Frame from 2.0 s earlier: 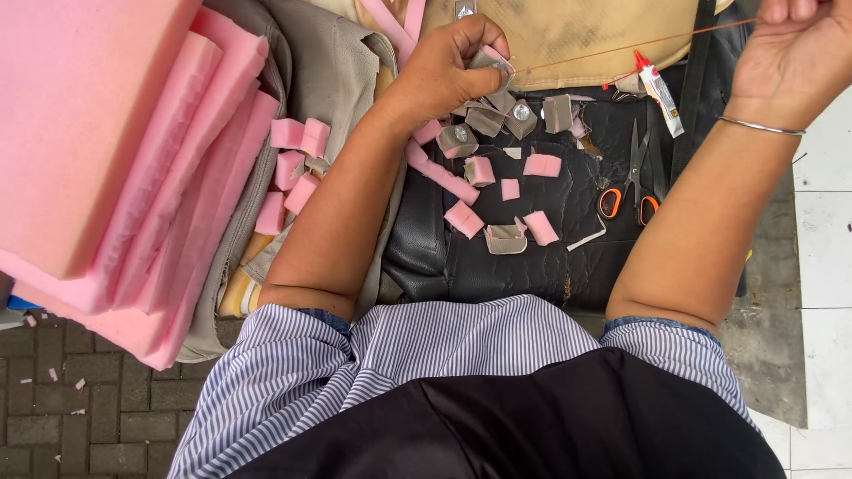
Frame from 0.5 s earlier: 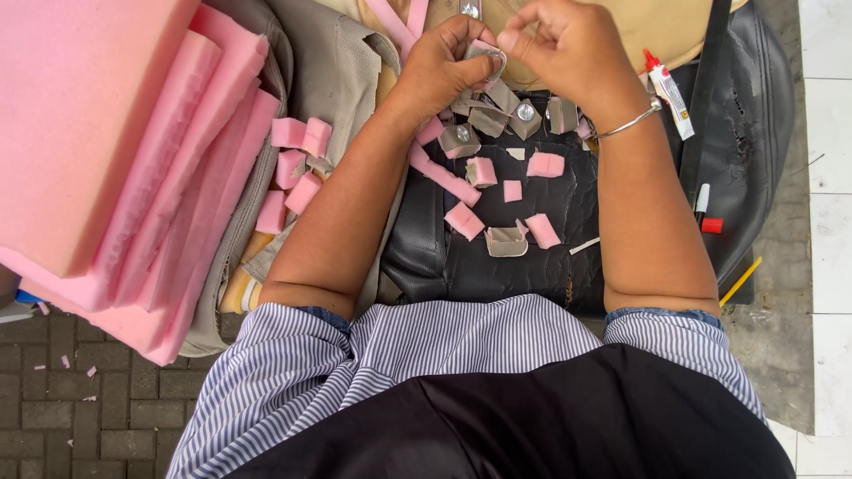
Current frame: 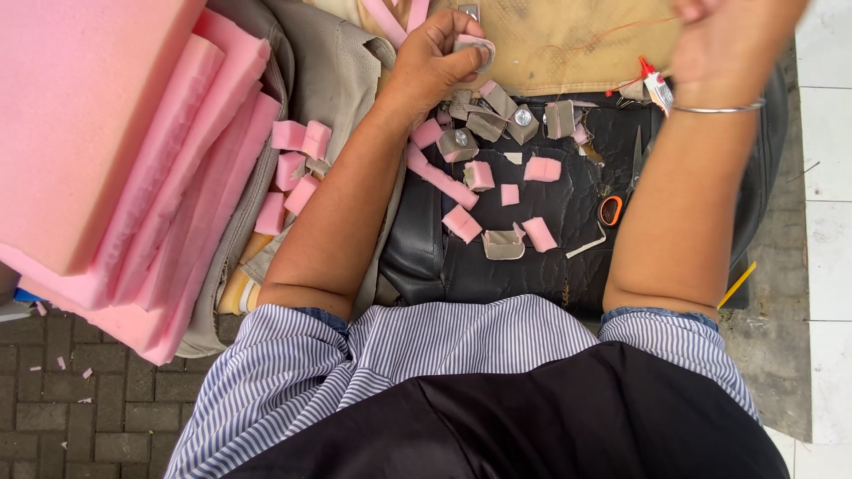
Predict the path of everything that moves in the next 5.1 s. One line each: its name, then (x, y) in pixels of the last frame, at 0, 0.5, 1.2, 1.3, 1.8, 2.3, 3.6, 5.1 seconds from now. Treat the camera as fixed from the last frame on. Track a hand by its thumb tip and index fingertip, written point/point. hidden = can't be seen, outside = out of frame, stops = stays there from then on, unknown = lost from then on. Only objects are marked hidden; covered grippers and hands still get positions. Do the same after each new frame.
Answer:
grey fabric-covered foam block with shiny button: (474, 51) (481, 21) (504, 27) (501, 29) (490, 42) (495, 34) stops
grey fabric-covered foam block with shiny button: (498, 98) (498, 98) (498, 98) (498, 98) (498, 98) (498, 98) (490, 67) (478, 53)
long needle with orange thread: hidden hidden hidden hidden (541, 43) (631, 41) hidden (521, 67)
left hand: (486, 49)/(478, 38) outside/(470, 8) (467, 51)/outside (463, 52)/outside (459, 72)/(488, 8) (475, 89)/(491, 81) (481, 65)/(488, 68) (469, 58)/(480, 29)

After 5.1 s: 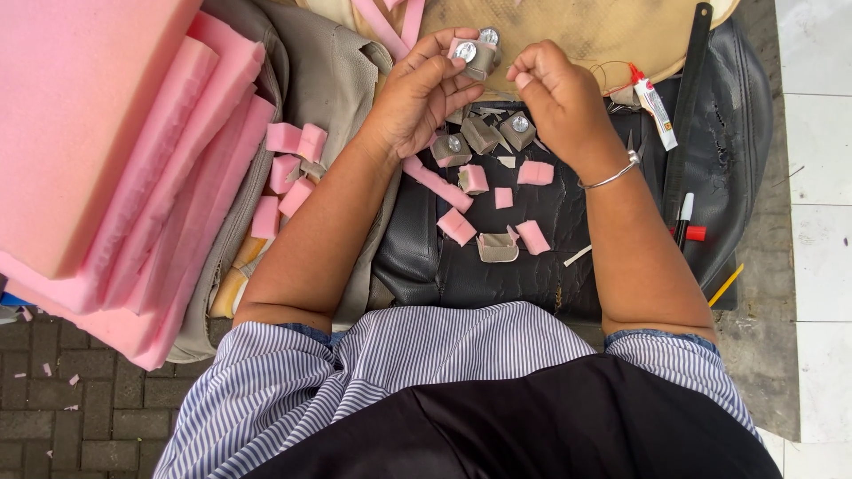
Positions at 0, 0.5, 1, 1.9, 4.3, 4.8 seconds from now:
grey fabric-covered foam block with shiny button: (473, 59) (471, 49) (486, 55) (472, 50) (488, 86) (463, 31)
long needle with orange thread: (514, 72) (486, 73) (492, 70) (481, 76) hidden (484, 59)
left hand: (463, 63)/(474, 35) (464, 43)/(469, 19) (484, 52)/(486, 28) (471, 47)/(468, 35) (491, 83)/(492, 62) (456, 26)/(458, 15)
right hand: (522, 79)/(515, 78) (493, 93)/(494, 98) (490, 85)/(494, 93) (484, 98)/(491, 95) (607, 11)/(621, 18) (503, 85)/(500, 91)

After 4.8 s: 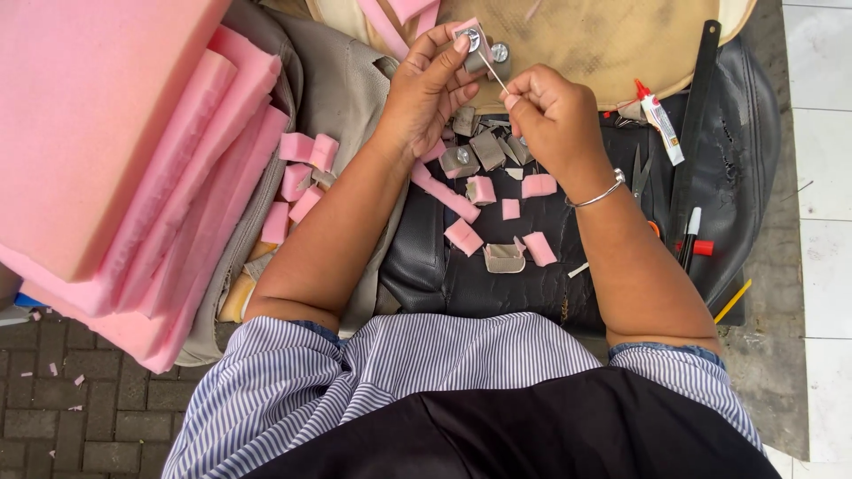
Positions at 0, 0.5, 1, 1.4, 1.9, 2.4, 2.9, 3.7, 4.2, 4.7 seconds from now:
grey fabric-covered foam block with shiny button: (473, 44) (471, 61) (475, 65) (474, 66) (477, 71) (476, 72) (482, 73) (483, 58) (476, 53) (482, 61)
left hand: (466, 40)/(469, 29) (462, 28)/(466, 52) (460, 30)/(473, 56) (463, 32)/(472, 58) (472, 39)/(474, 59) (471, 38)/(476, 58) (475, 44)/(474, 58) (476, 50)/(472, 40) (472, 48)/(467, 40) (479, 55)/(474, 50)
right hand: (511, 98)/(508, 103) (523, 81)/(514, 79) (521, 81)/(512, 76) (521, 84)/(512, 83) (520, 87)/(512, 86) (520, 90)/(514, 90) (522, 90)/(519, 91) (498, 88)/(503, 86) stops

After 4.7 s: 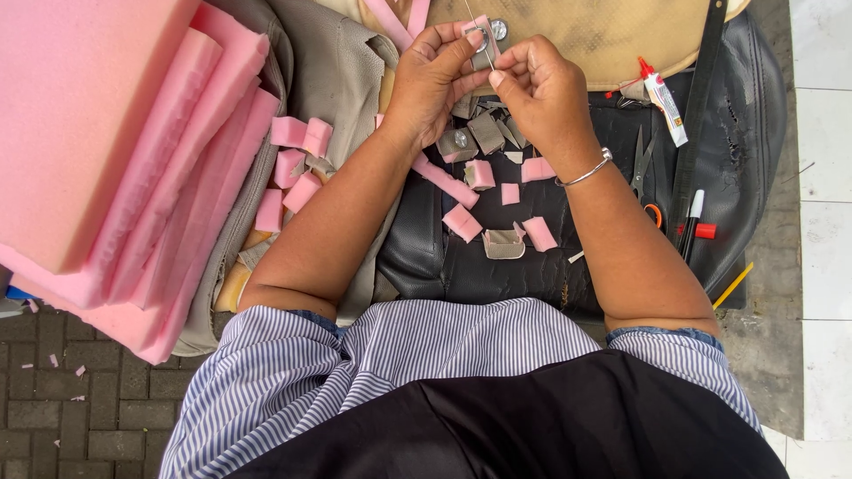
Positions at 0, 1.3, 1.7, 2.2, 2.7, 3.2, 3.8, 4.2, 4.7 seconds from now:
grey fabric-covered foam block with shiny button: (481, 43) (509, 95) (511, 95) (508, 98) (485, 81) stops
long needle with orange thread: (483, 44) (523, 51) (544, 35) (540, 39) (536, 42) (532, 45) (624, 26) (527, 72) (608, 21)
left hand: (477, 35)/(473, 30) (514, 93)/(511, 71) (517, 97)/(515, 79) (519, 104)/(517, 88) (497, 82)/(495, 64) (501, 82)/(499, 63) (494, 80)/(493, 63) stops
right hand: (496, 76)/(503, 70) (512, 63)/(522, 61) (516, 63)/(536, 73) (653, 3)/outside (727, 10)/(763, 2) (522, 68)/(532, 76) (623, 31)/(654, 50) (514, 82)/(512, 69) (609, 11)/(613, 19)

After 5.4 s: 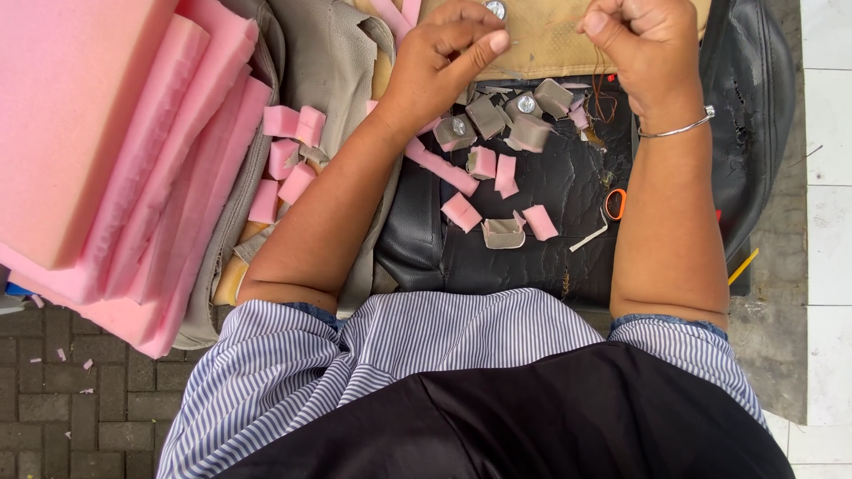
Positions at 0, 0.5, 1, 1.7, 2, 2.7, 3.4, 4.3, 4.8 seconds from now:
long needle with orange thread: (583, 21) (540, 47) (576, 35) (622, 19) (690, 29) (618, 36) (524, 44) (556, 14) (675, 17)
left hand: (505, 44)/(510, 49) (511, 52)/(508, 55) (482, 35)/(483, 42) outside/(385, 20) unknown
right hand: (586, 13)/(590, 28) (541, 41)/(546, 51) unknown

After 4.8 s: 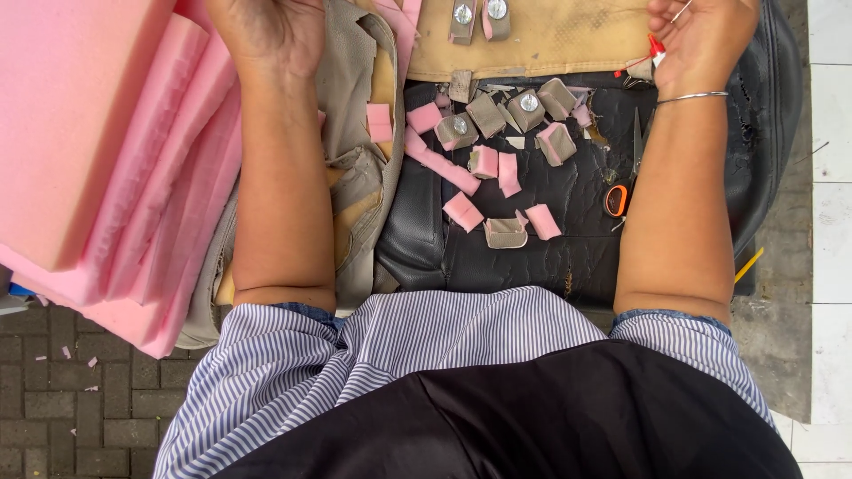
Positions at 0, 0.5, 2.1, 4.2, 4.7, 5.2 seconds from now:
long needle with orange thread: (680, 12) hidden (511, 31) (638, 23) (601, 23) (579, 47)
right hand: outside outside (503, 37)/(513, 48) outside/(669, 0) outside (595, 5)/(590, 4)

